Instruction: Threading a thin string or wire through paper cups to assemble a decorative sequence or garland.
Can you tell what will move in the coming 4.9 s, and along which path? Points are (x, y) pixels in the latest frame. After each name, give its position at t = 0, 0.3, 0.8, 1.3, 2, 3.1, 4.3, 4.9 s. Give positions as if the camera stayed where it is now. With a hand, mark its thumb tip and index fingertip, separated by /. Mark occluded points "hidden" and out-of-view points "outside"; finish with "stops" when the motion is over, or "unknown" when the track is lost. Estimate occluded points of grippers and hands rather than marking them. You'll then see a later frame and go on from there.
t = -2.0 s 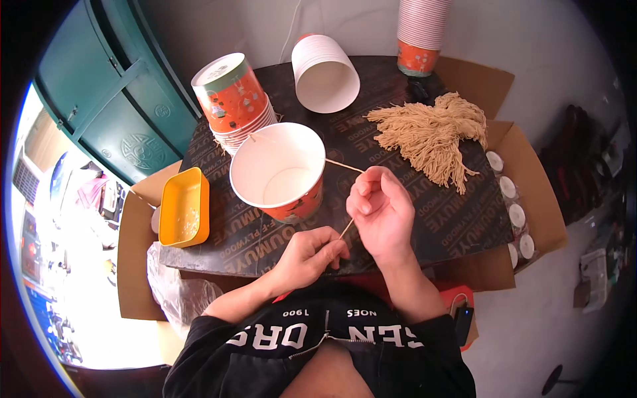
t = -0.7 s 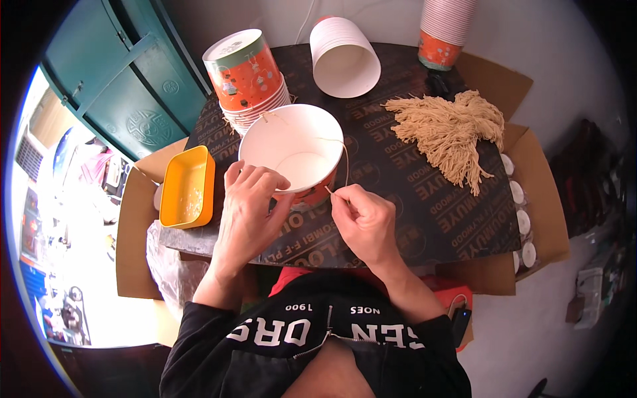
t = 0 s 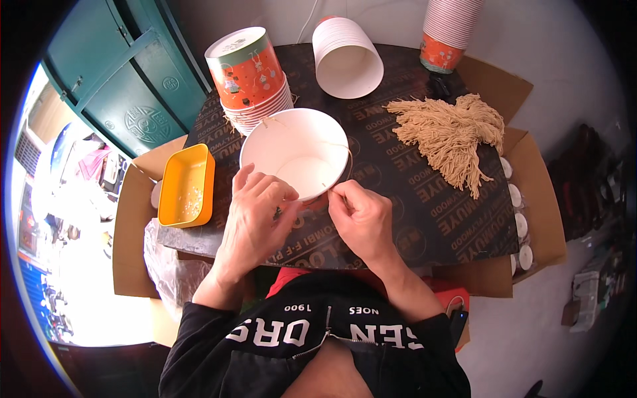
orange paper cup with white interior: (296, 157) (282, 171) (282, 169) (285, 172) (289, 170) (290, 168) (297, 167) (295, 166)
thin tan string: (349, 151) (336, 149) (335, 150) (337, 152) (342, 156) (333, 173) (335, 191) (328, 188)
left hand: (293, 204)/(290, 200) (299, 189)/(308, 175) (307, 188)/(303, 191) (324, 186)/(325, 193) (330, 187)/(327, 188) (323, 183)/(320, 176) (319, 177)/(314, 180) (325, 178)/(323, 175)
right hand: (333, 193)/(340, 200) (333, 194)/(337, 196) (337, 198)/(338, 195) (339, 196)/(339, 190) (352, 165)/(350, 157) (340, 180)/(334, 170) (352, 204)/(355, 204) (342, 197)/(346, 193)

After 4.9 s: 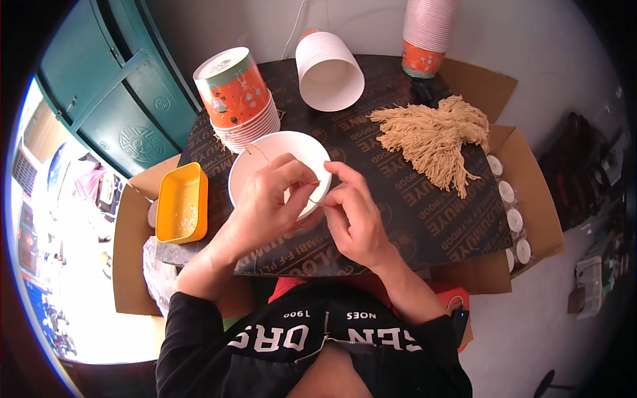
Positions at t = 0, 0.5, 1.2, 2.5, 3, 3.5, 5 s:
orange paper cup with white interior: (281, 179) (278, 180) (284, 178) (293, 173) (304, 175) (309, 172) (204, 64)
thin tan string: (313, 198) (313, 187) (303, 183) (325, 189) (350, 184) (345, 183) hidden
left hand: (309, 189)/(307, 186) (298, 197)/(294, 193) (310, 217)/(309, 217) (313, 213)/(310, 209) (300, 212)/(306, 215) (264, 179)/(252, 167) (253, 67)/(251, 66)
right hand: (327, 205)/(330, 201) (322, 207)/(323, 204) (324, 203)/(328, 202) (327, 210)/(330, 205) (349, 197)/(355, 205) (336, 219)/(345, 220) (396, 218)/(392, 223)

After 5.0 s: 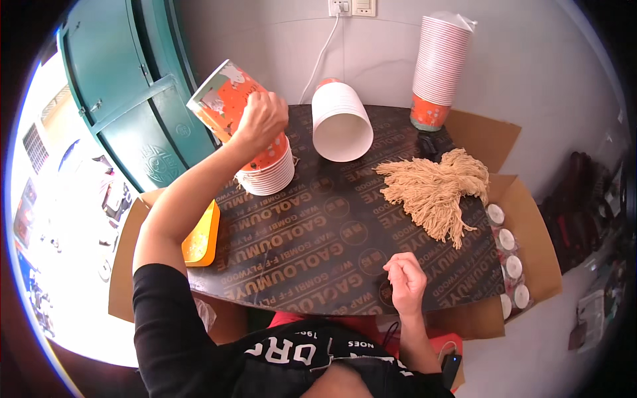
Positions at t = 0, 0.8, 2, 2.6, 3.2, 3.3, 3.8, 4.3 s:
orange paper cup with white interior: (228, 102) (252, 125) stops
orange paper cup with white interior: (342, 136) (342, 136) (339, 144) (330, 209) (292, 237) stops
thin tan string: hidden hidden hidden hidden hidden hidden (463, 226) (455, 213)
left hand: (272, 113)/(270, 112) (312, 157)/(306, 146) (310, 155)/(317, 153) (280, 180)/(293, 173) (218, 214)/(245, 202) (216, 218)/(239, 204) (212, 232)/(228, 217) (213, 233)/(230, 221)
right hand: (392, 266)/(388, 269) (369, 234)/(370, 228) (368, 146)/(369, 143) (367, 194)/(369, 212) (440, 228)/(438, 228) (471, 229)/(471, 227) (470, 224)/(470, 224) (459, 222)/(458, 218)

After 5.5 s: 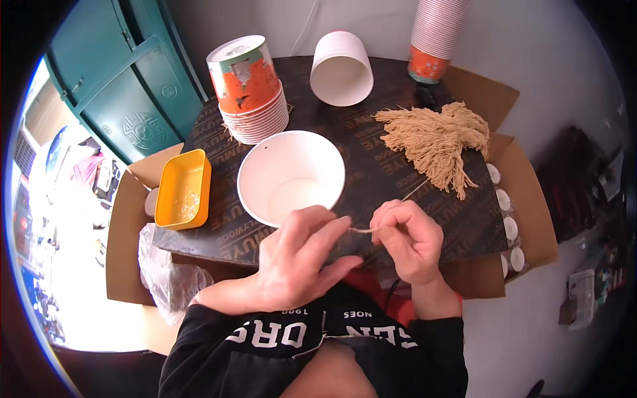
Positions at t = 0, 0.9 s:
thin tan string: (407, 196) (398, 211)
left hand: (346, 254)/(345, 220) (284, 195)/(283, 192)
right hand: (378, 229)/(380, 229) (337, 225)/(342, 231)

